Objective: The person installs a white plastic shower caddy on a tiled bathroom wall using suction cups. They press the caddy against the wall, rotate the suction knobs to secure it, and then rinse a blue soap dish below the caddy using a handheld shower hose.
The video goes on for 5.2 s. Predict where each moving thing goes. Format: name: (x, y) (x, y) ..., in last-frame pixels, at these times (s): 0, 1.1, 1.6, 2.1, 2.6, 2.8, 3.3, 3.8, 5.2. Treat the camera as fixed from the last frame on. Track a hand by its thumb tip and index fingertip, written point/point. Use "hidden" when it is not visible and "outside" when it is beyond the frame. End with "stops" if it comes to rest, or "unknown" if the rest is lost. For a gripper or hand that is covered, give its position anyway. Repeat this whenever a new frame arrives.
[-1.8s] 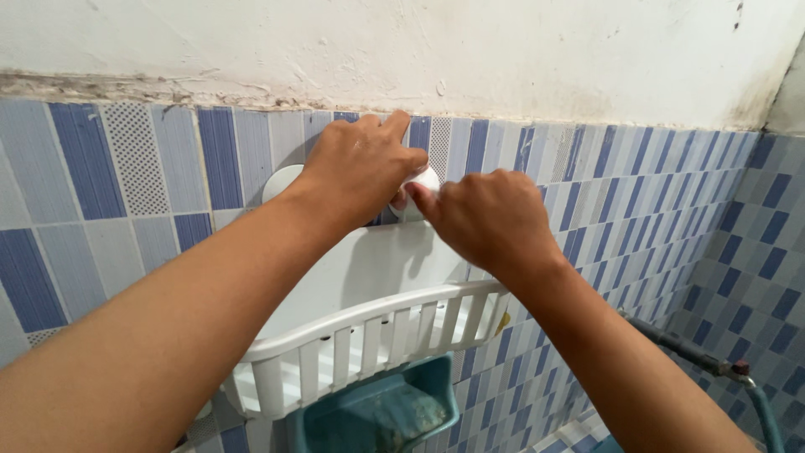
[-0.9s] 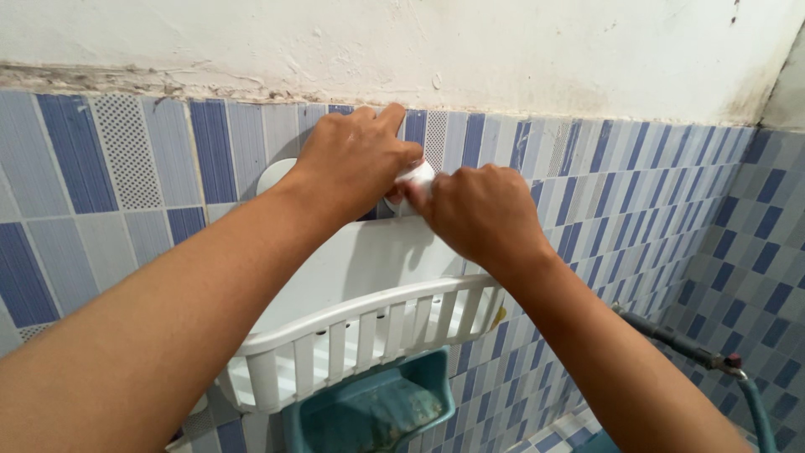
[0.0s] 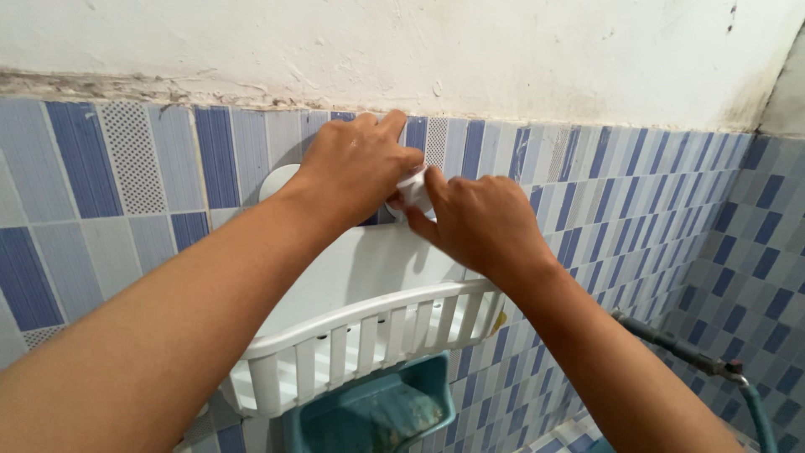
white suction cup knob: (418, 190) (413, 190) (411, 191) (404, 192) (399, 195) (404, 191) (409, 188) (406, 200) (405, 193)
left hand: (396, 194)/(398, 173) (391, 188)/(399, 167) (381, 191)/(397, 173) (374, 183)/(385, 148) (366, 183)/(378, 149) (366, 180)/(374, 152) (373, 188)/(369, 156) (364, 186)/(367, 169) (367, 190)/(370, 162)
right hand: (414, 213)/(449, 199) (398, 212)/(440, 183) (426, 207)/(421, 174) (385, 198)/(403, 182) (397, 207)/(402, 209) (396, 205)/(398, 194) (398, 201)/(417, 191) (398, 215)/(395, 202) (398, 199)/(402, 184)

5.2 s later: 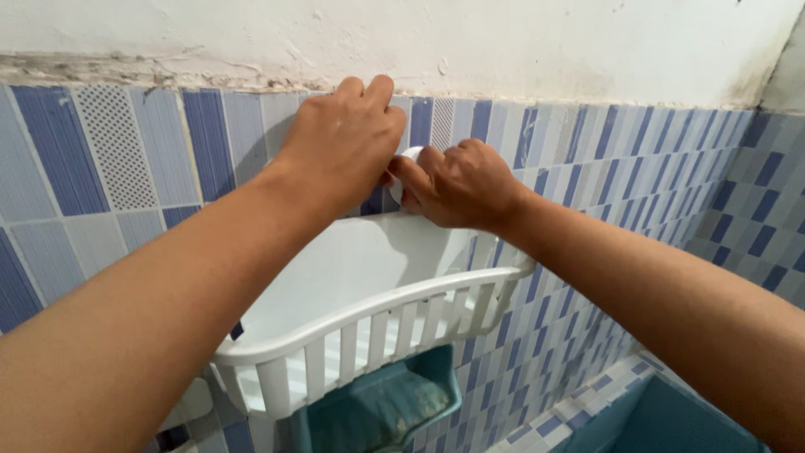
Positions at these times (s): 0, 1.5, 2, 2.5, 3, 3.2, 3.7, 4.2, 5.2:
white suction cup knob: (407, 171) (409, 174) (420, 159) (417, 168) (423, 176) (426, 172) hidden hidden hidden
left hand: (368, 169)/(371, 139) (376, 176)/(370, 143) (368, 150)/(387, 131) (369, 188)/(362, 189) (370, 205)/(369, 202) (378, 211)/(378, 208) outside/(661, 433) outside outside
right hand: (401, 178)/(404, 162) (402, 186)/(417, 172) (410, 168)/(419, 153) (414, 171)/(435, 161) (413, 185)/(429, 170) (408, 184)/(425, 158) (646, 425)/(645, 415) outside outside

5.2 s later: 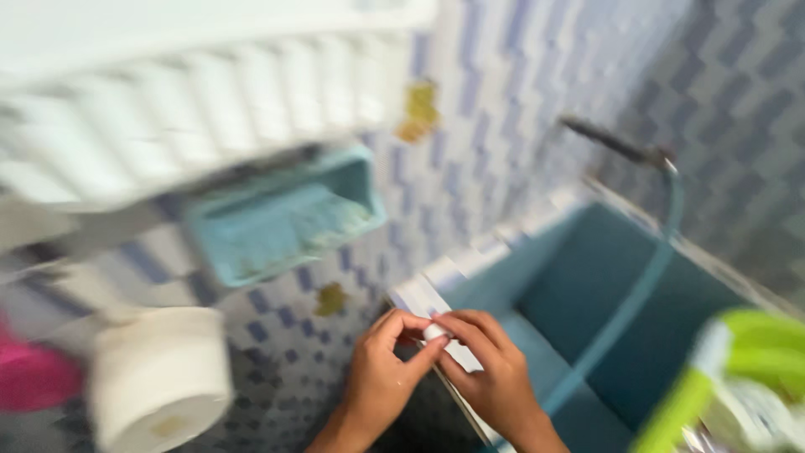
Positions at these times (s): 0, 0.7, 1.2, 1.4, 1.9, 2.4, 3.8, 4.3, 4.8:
white suction cup knob: (435, 333) outside outside outside outside outside outside outside outside
left hand: (444, 342)/(430, 329) outside outside outside outside outside outside outside outside
right hand: (436, 351)/(440, 320) outside outside outside outside outside outside outside outside

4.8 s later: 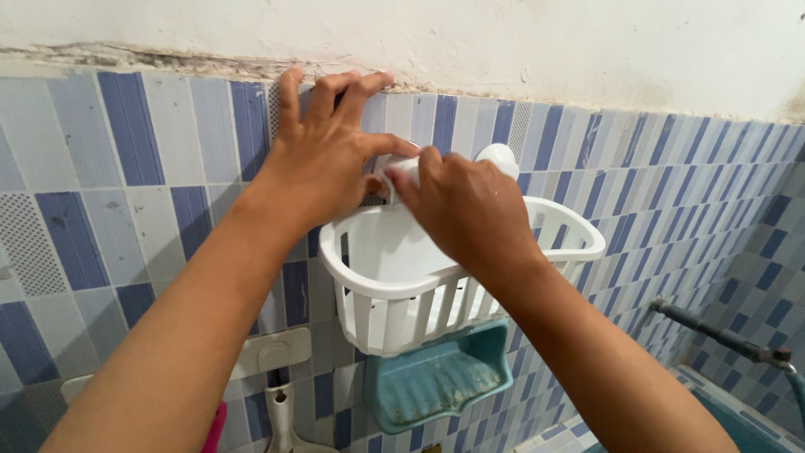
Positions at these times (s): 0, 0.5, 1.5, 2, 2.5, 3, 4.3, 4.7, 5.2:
right hand: (392, 181)/(438, 180) (399, 200)/(435, 171) (394, 193)/(434, 171) (391, 197)/(437, 172) (396, 190)/(437, 175) (399, 207)/(432, 154) (391, 198)/(433, 166) (395, 196)/(428, 164) (386, 194)/(430, 174)

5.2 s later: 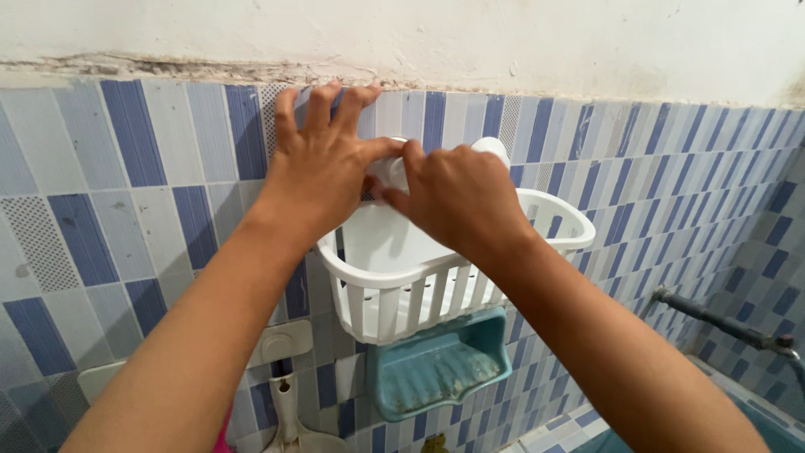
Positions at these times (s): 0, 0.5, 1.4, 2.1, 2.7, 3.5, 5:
white suction cup knob: (494, 156) (494, 156) (494, 156) hidden hidden (513, 162) hidden
white suction cup knob: (395, 172) (389, 172) (382, 170) (371, 166) (373, 164) (381, 163) hidden
left hand: (372, 181)/(393, 152) (370, 187)/(378, 161) (370, 189)/(378, 152) (346, 174)/(366, 143) (366, 182)/(362, 139) (391, 192)/(342, 172) unknown
right hand: (381, 187)/(425, 166) (388, 189)/(429, 172) (374, 186)/(415, 173) (372, 179)/(374, 178) (381, 181)/(390, 148) (473, 181)/(525, 161) outside

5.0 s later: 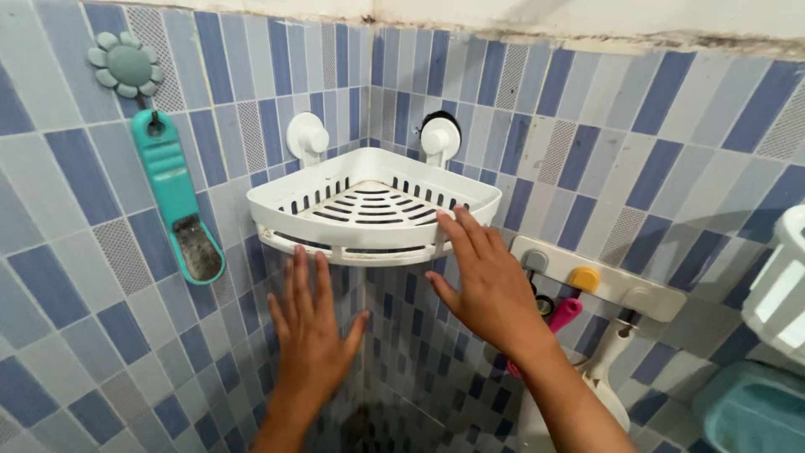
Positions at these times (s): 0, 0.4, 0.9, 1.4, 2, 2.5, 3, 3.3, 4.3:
left hand: (366, 316)/(317, 252) outside/(530, 395) outside unknown
right hand: (428, 280)/(442, 210) (556, 445)/(571, 389) outside unknown

